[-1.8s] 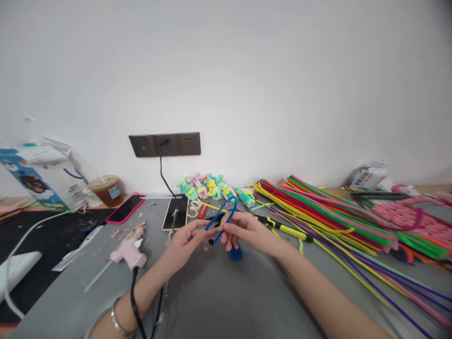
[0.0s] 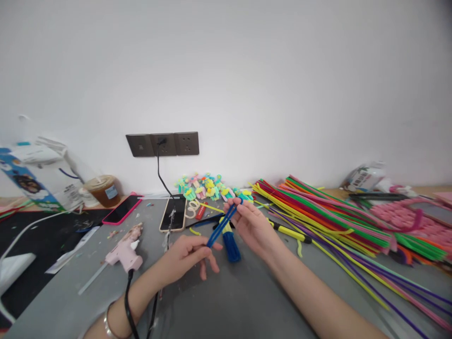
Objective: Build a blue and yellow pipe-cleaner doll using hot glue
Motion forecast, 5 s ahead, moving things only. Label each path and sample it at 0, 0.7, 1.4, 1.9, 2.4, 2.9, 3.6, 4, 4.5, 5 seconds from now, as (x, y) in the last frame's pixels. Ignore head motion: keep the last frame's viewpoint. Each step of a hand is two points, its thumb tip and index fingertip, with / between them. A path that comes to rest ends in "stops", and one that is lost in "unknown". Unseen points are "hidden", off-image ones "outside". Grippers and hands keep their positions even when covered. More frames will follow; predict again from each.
long blue pipe cleaner: (222, 223) (224, 223) (218, 219) (201, 204) (195, 201) (192, 200) (192, 200) (198, 202) (204, 208) (210, 212)
short blue pipe cleaner piece: hidden hidden hidden hidden hidden (222, 205) (240, 188) (238, 195) (215, 214) (216, 212)
left hand: (214, 248)/(223, 252) (213, 243)/(222, 248) (205, 230)/(212, 236) (202, 226)/(203, 229) (202, 224)/(202, 230) (200, 222)/(199, 228) (201, 224)/(199, 229) (205, 226)/(205, 232) (209, 233)/(212, 241) (213, 238)/(220, 240)
right hand: (238, 206)/(236, 204) (233, 207)/(237, 199) (235, 206)/(242, 208) (238, 208)/(230, 208) (233, 208)/(227, 208) (233, 206)/(230, 208) (247, 204)/(250, 205) (230, 207)/(239, 215) (209, 227)/(217, 230) (208, 226)/(217, 228)

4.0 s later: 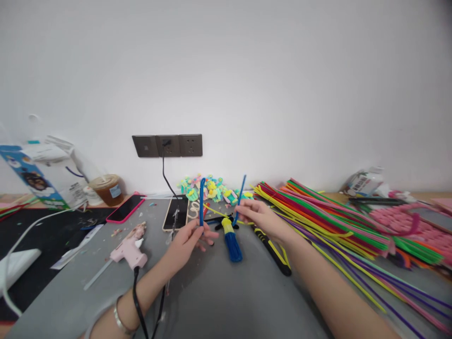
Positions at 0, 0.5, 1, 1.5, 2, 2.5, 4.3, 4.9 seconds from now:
long blue pipe cleaner: (201, 202) (208, 208) (213, 212) (213, 216) (220, 229) (222, 231) (209, 213) (210, 211)
short blue pipe cleaner piece: (241, 196) (218, 214) (219, 212) (216, 216) (223, 229) (225, 232) hidden (225, 233)
left hand: (208, 226)/(208, 231) (212, 233)/(215, 240) (217, 237)/(223, 240) (219, 243)/(218, 253) (224, 256)/(220, 267) (224, 258)/(222, 271) (213, 235)/(212, 243) (210, 232)/(209, 239)
right hand: (233, 207)/(241, 215) (212, 226)/(220, 230) (212, 225)/(220, 228) (211, 226)/(219, 229) (224, 210)/(228, 218) (229, 204)/(231, 213) (237, 202)/(239, 228) (260, 189)/(265, 194)

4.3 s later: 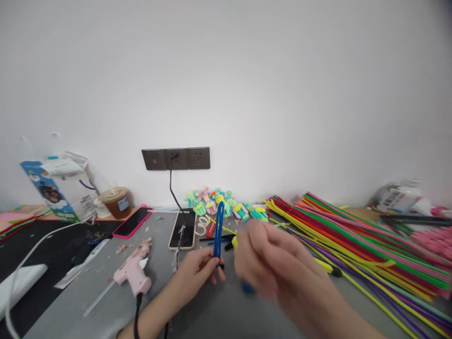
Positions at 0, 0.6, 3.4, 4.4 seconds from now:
long blue pipe cleaner: (218, 231) (220, 229) (224, 240) (225, 240)
bunch of multicolored pipe cleaners: (343, 237) (360, 240) (346, 246) (346, 229)
left hand: (223, 258)/(222, 267) (220, 254)/(218, 261) (219, 260)/(218, 255) (221, 260)/(219, 256)
right hand: (252, 227)/(255, 257) (274, 204)/(280, 210) (323, 231)/(313, 232) (334, 211)/(343, 203)

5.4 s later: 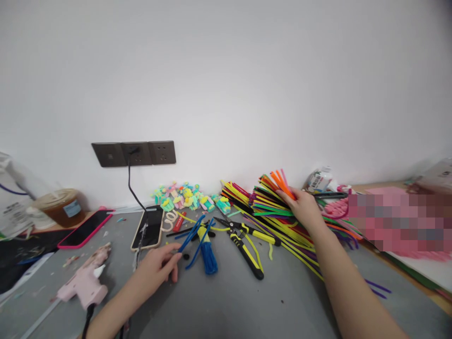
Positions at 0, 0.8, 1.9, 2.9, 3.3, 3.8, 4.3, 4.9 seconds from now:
long blue pipe cleaner: (191, 234) (191, 234) (191, 233) (186, 235) (187, 234) (186, 233) (174, 223) (171, 223)
long blue pipe cleaner: hidden hidden hidden hidden hidden (266, 192) (301, 196) (204, 232)
left hand: (184, 253)/(186, 251) (184, 254)/(185, 250) (185, 253)/(186, 252) (183, 255)/(187, 253) (184, 253)/(187, 251) (184, 253)/(186, 251) (182, 248)/(176, 258) (176, 241)/(176, 254)
right hand: (278, 189)/(280, 198) (260, 205)/(258, 190) (260, 206)/(261, 209) (257, 209)/(257, 211) (257, 207)/(259, 213) (250, 167)/(251, 171) (343, 111)/(343, 118) (245, 185)/(239, 205)

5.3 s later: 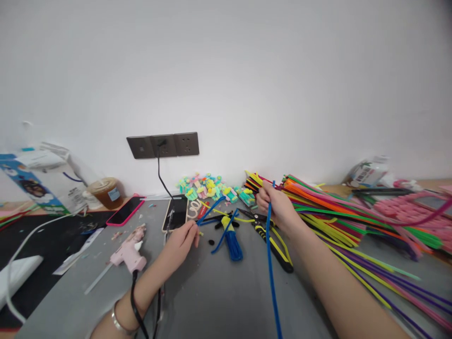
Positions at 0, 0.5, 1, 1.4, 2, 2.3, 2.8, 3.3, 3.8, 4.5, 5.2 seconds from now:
long blue pipe cleaner: (210, 209) (213, 221) (212, 231) stops
short blue pipe cleaner piece: (225, 233) (225, 233) (225, 233) (225, 233) (225, 233) (221, 224) (225, 218) (221, 221) (220, 223) (221, 222) (212, 229)
short blue pipe cleaner piece: (208, 221) (208, 217) (207, 213) (206, 210) (216, 203) (223, 206) (224, 206) (219, 214) (219, 220) (219, 220) (210, 228)
long blue pipe cleaner: (270, 259) (269, 272) (267, 280) stops
left hand: (198, 225)/(196, 242) (197, 229)/(204, 230) (202, 234)/(209, 229) (187, 219)/(195, 217) (187, 219)/(197, 216) (195, 223)/(204, 217) (197, 227)/(207, 219) (197, 223)/(199, 227) (210, 234)/(212, 235) (211, 237)/(211, 251) (211, 237)/(214, 249)
right hand: (259, 179)/(267, 201) (246, 206)/(245, 201) (248, 205)/(247, 201) (241, 198)/(239, 200) (228, 210)/(232, 210) (228, 212)/(234, 216) (241, 201)/(240, 193) (236, 202)/(236, 200) (232, 205)/(231, 203) (232, 203)/(232, 202) (216, 216)/(216, 216)

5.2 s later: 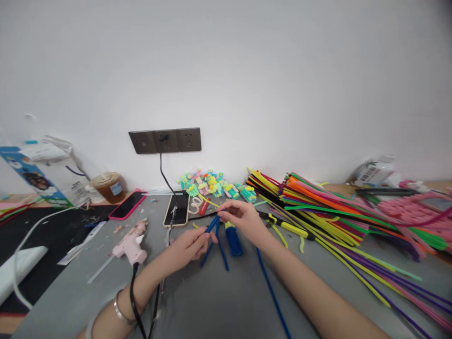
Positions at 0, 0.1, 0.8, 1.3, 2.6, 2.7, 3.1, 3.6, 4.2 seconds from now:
long blue pipe cleaner: (218, 244) (218, 244) (217, 242) (220, 252) (234, 285) (225, 259) (233, 250) (211, 252) (210, 245)
short blue pipe cleaner piece: (213, 224) (211, 215) (206, 212) (208, 210) (196, 210) (196, 212) (203, 242) (200, 257) (199, 263)
short blue pipe cleaner piece: (211, 223) (208, 213) (204, 210) (206, 209) (194, 209) (194, 212) (200, 242) (197, 257) (195, 263)
left hand: (211, 233)/(215, 245) (207, 226)/(208, 239) (200, 224)/(206, 229) (199, 231)/(210, 229) (198, 222)/(200, 232) (198, 220)/(196, 234) (211, 239)/(207, 253) (212, 234)/(213, 241) (218, 245)/(213, 255)
right hand: (217, 212)/(217, 212) (221, 207)/(219, 205) (222, 216)/(217, 221) (220, 227)/(213, 224) (205, 256)/(204, 258) (209, 258)/(200, 258) (224, 209)/(222, 211) (206, 227)/(212, 224) (209, 221)/(215, 222)

